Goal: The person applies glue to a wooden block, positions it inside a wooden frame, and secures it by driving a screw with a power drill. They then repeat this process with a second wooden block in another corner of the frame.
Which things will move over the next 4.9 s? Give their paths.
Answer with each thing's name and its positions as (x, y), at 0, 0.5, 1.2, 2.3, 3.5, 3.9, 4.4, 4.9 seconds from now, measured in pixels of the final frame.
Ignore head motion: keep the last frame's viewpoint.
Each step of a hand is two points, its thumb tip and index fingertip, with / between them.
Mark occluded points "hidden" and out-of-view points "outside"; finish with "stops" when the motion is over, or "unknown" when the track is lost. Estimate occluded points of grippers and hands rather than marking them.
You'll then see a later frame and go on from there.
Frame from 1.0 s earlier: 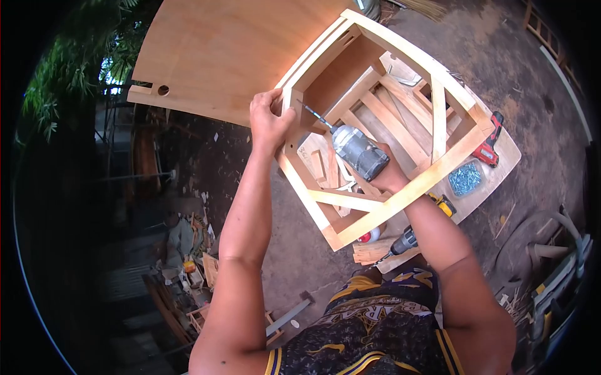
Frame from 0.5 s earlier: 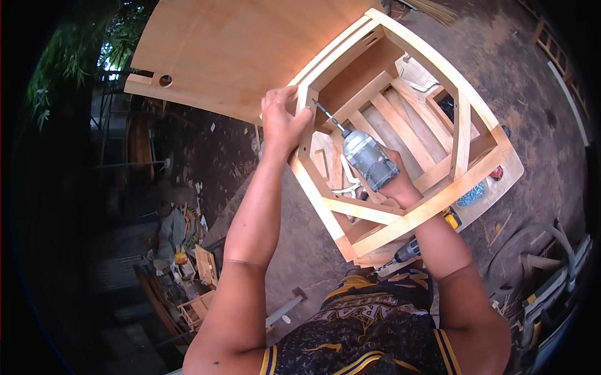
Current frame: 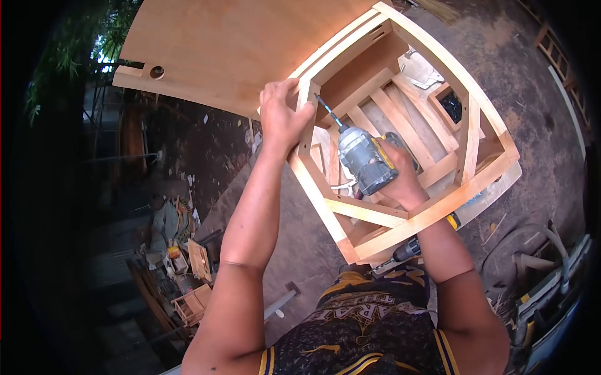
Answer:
gray cordless impact driver: (365, 160) (365, 156) (381, 147) (425, 193) (444, 325) (444, 340) (436, 360) (498, 305)
left hand: (303, 103)/(293, 82) (304, 104)/(294, 82) (306, 105)/(292, 83) (294, 171)/(306, 146) (316, 117)/(312, 79) (321, 149)/(307, 103) (337, 124)/(317, 79) (335, 182)/(315, 147)
right hand: (357, 175)/(365, 148) (358, 170)/(365, 142) (365, 162)/(367, 144) (428, 199)/(438, 189) (434, 326)/(449, 320) (430, 336)/(441, 337) (423, 352)/(437, 354) (484, 305)/(496, 298)

